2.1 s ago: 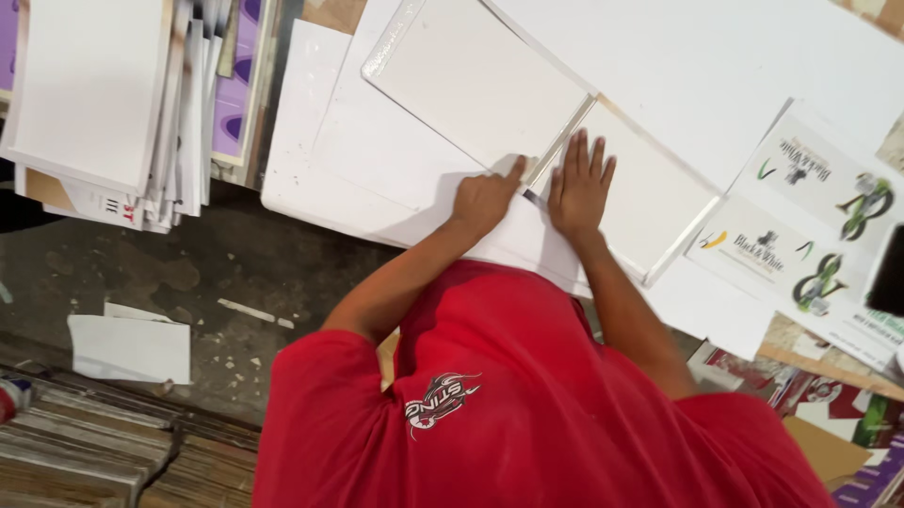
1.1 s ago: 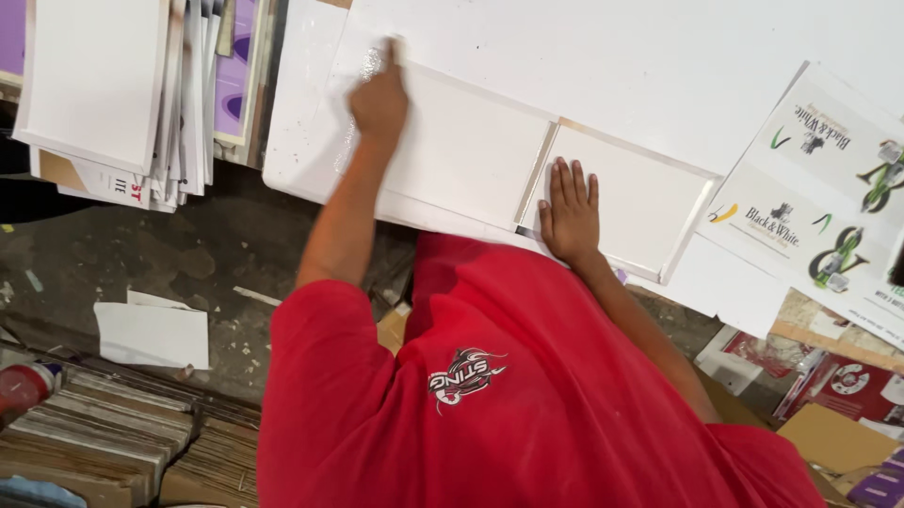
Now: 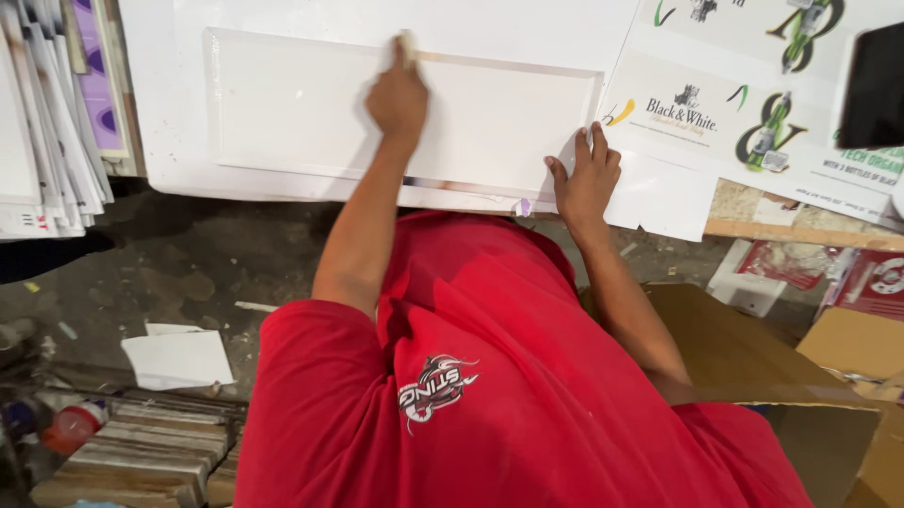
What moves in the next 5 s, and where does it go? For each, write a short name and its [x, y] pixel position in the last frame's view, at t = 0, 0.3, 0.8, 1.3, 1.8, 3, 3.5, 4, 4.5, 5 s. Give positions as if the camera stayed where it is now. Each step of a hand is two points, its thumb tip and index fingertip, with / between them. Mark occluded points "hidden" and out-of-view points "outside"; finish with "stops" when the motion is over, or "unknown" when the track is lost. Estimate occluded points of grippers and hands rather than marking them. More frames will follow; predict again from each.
white Walcast printed folder cover: [412, 120] [401, 119] [395, 136] [408, 123] [408, 123] [408, 123] [397, 126] [400, 132] [351, 136] [365, 129]
cream creasing tool with blue end: [408, 49] [545, 149] [324, 177] [495, 191] [539, 173] [515, 187] [314, 179] [156, 153] [154, 162] [154, 162]
left hand: [415, 56]/[390, 25] [534, 166]/[533, 133] [339, 179]/[311, 166] [515, 200]/[544, 187] [560, 182]/[577, 178] [523, 211]/[554, 199] [348, 163]/[337, 138] [218, 136]/[200, 141] [247, 126]/[248, 127] [269, 133]/[239, 132]
right hand: [549, 161]/[582, 131] [567, 156]/[579, 128] [561, 150]/[581, 123] [563, 287]/[564, 280] [469, 225]/[489, 204] [495, 231]/[519, 214] [450, 145]/[456, 95] [411, 87]/[410, 23] [248, 18]/outside [273, 25]/outside

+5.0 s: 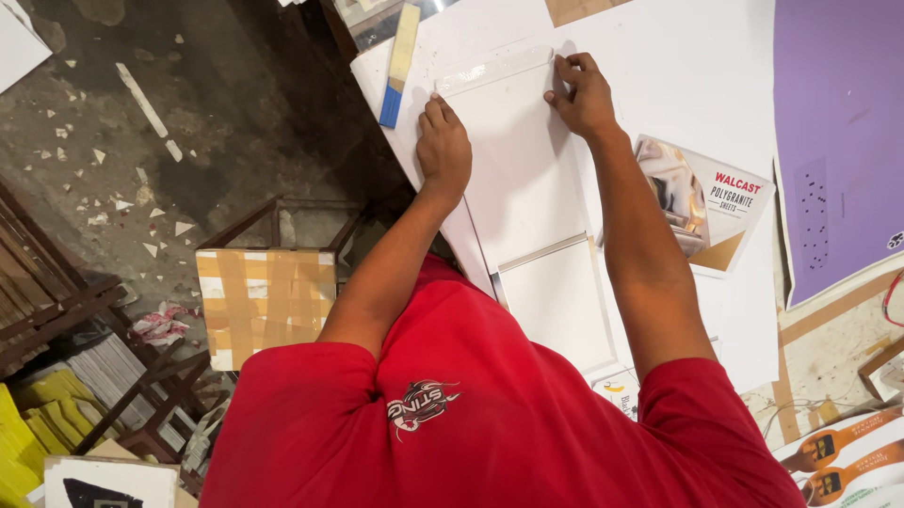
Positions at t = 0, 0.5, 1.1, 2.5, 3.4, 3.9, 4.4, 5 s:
white Walcast printed folder cover: [541, 254] [541, 251] [538, 247] [543, 251] [516, 245] [562, 254] [548, 262] [559, 257]
cream creasing tool with blue end: [400, 65] [400, 65] [400, 65] [400, 65] [400, 65] [407, 27] [456, 108] [462, 180]
left hand: [444, 119]/[432, 91] [445, 115]/[427, 90] [446, 117]/[419, 77] [428, 134]/[428, 125] [438, 135]/[453, 109] [427, 81]/[405, 46] [448, 123]/[445, 99] [459, 182]/[455, 170]
right hand: [542, 94]/[551, 54] [539, 95]/[550, 49] [540, 86]/[537, 30] [552, 86]/[535, 70] [567, 53]/[588, 65] [574, 55]/[602, 58] [509, 130]/[540, 112] [535, 143]/[574, 126]

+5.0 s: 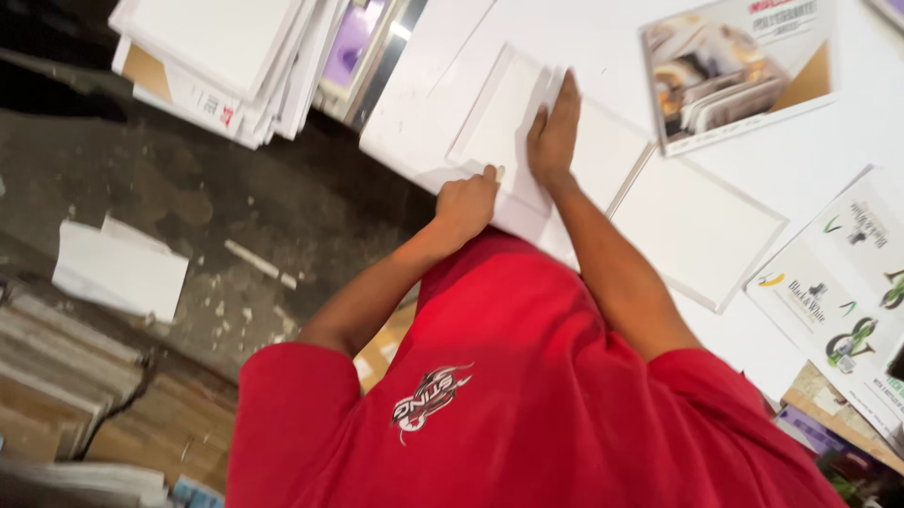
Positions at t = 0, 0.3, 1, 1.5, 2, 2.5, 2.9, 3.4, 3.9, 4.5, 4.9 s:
white Walcast printed folder cover: [626, 188] [625, 196] [627, 197] [625, 198] [605, 201] [600, 184] stops
cream creasing tool with blue end: [494, 176] [476, 50] [425, 152] [486, 58] [561, 64] [661, 206] [487, 179] [630, 272] [602, 239] [707, 281] [736, 246]
left hand: [497, 177]/[488, 169] [504, 62]/[525, 51] [441, 173]/[464, 168] [489, 46]/[501, 20] [528, 77]/[528, 50] [655, 181]/[666, 146] [469, 146]/[468, 117] [605, 249]/[621, 222] [555, 235]/[564, 208] [667, 278]/[687, 286] [712, 242]/[732, 238]
right hand: [543, 103]/[569, 64] [539, 111]/[560, 75] [537, 122]/[552, 87] [529, 117]/[550, 84] [595, 240]/[661, 212] [590, 249]/[645, 207] [606, 264]/[635, 216] [642, 241]/[649, 215] [656, 226]/[666, 201] [646, 312]/[655, 307] [652, 312]/[652, 311]

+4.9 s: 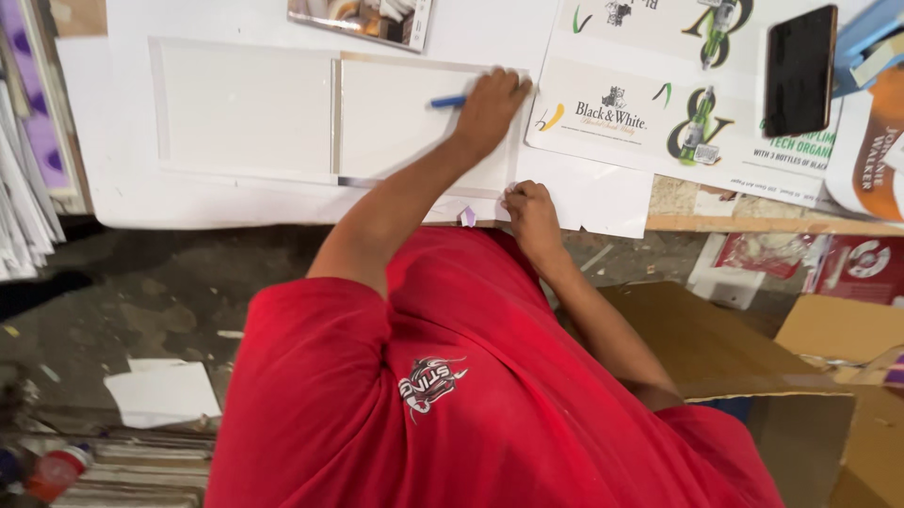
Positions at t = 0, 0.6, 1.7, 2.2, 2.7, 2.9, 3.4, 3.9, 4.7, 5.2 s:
white Walcast printed folder cover: [336, 119] [351, 110] outside outside outside stops
white Walcast printed folder cover: [362, 20] [362, 20] [362, 20] [362, 20] outside outside [308, 76] [307, 79] [323, 103] [334, 110]
cream creasing tool with blue end: [477, 97] [243, 139] outside outside [119, 178] [181, 137] [221, 207] [364, 157] [280, 34] [352, 34]
left hand: [514, 99]/[532, 81] [257, 79]/[238, 83] outside outside [139, 152]/[114, 121] [199, 121]/[185, 90] [178, 151]/[201, 168] [370, 150]/[368, 123] [285, 34]/[272, 15] [361, 34]/[335, 9]
right hand: [506, 203]/[507, 202] [522, 140]/[555, 126] outside outside [420, 9]/outside [421, 19]/[496, 12] [355, 148]/[331, 107] [392, 111]/[395, 70] [399, 145]/[419, 95] [491, 164]/[541, 128]

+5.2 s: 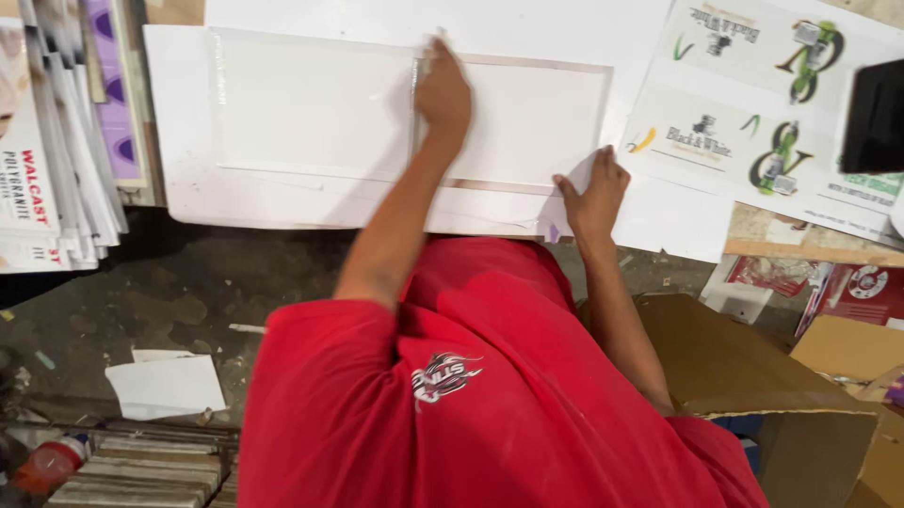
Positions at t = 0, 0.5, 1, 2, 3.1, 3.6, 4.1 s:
white Walcast printed folder cover: [418, 120] [426, 117] [431, 132] [408, 127] [273, 128] [277, 120] [273, 133]
cream creasing tool with blue end: [438, 45] [607, 102] [554, 227] [176, 174] outside stops
left hand: [446, 45]/[424, 20] [599, 75]/[616, 48] [550, 212]/[566, 187] [216, 136]/[187, 139] [236, 80]/[228, 71] [248, 85]/[240, 76] [241, 77]/[206, 68]
right hand: [553, 180]/[606, 148] [544, 199]/[580, 170] [550, 221]/[562, 147] [537, 134]/[568, 97] outside outside outside

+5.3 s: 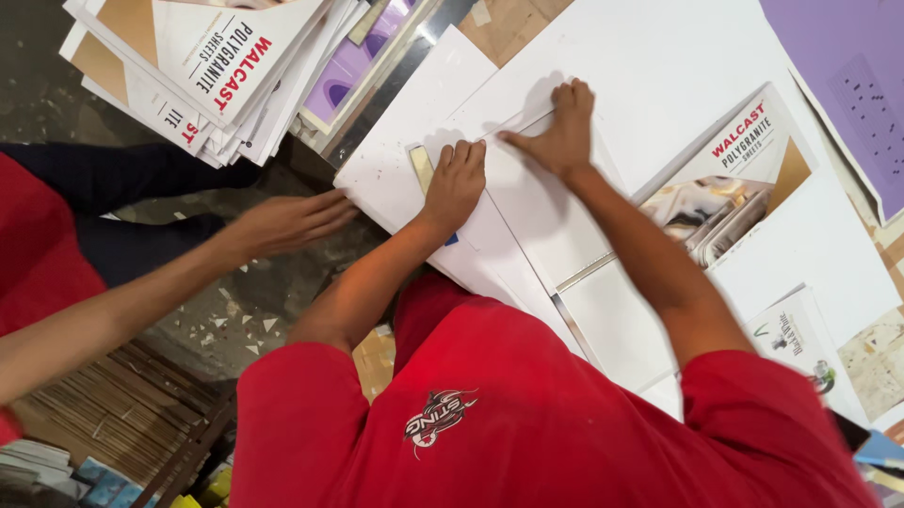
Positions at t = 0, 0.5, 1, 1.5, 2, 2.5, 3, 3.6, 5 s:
white Walcast printed folder cover: [583, 274] [564, 281] [559, 249] [545, 220] [509, 218] [514, 228] [412, 210] [500, 243] [577, 286]
Black & White printed sheet: [798, 353] [798, 353] [798, 353] [798, 353] [798, 353] [798, 353] [798, 353] [808, 481] [793, 369]
left hand: [472, 167]/[477, 140] [472, 172]/[481, 140] [444, 173]/[453, 141] [405, 172]/[415, 150] [396, 143]/[376, 127] [403, 187]/[372, 150] [241, 232]/[228, 195] [394, 213]/[390, 181] [653, 117]/[663, 64]
right hand: [504, 136]/[557, 95] [554, 71]/[573, 74] [590, 79]/[595, 70] [531, 254]/[564, 238] [638, 327]/[664, 334] [646, 347]/[683, 354] [643, 342]/[672, 343] [794, 467]/[821, 494] [730, 233]/[755, 217]

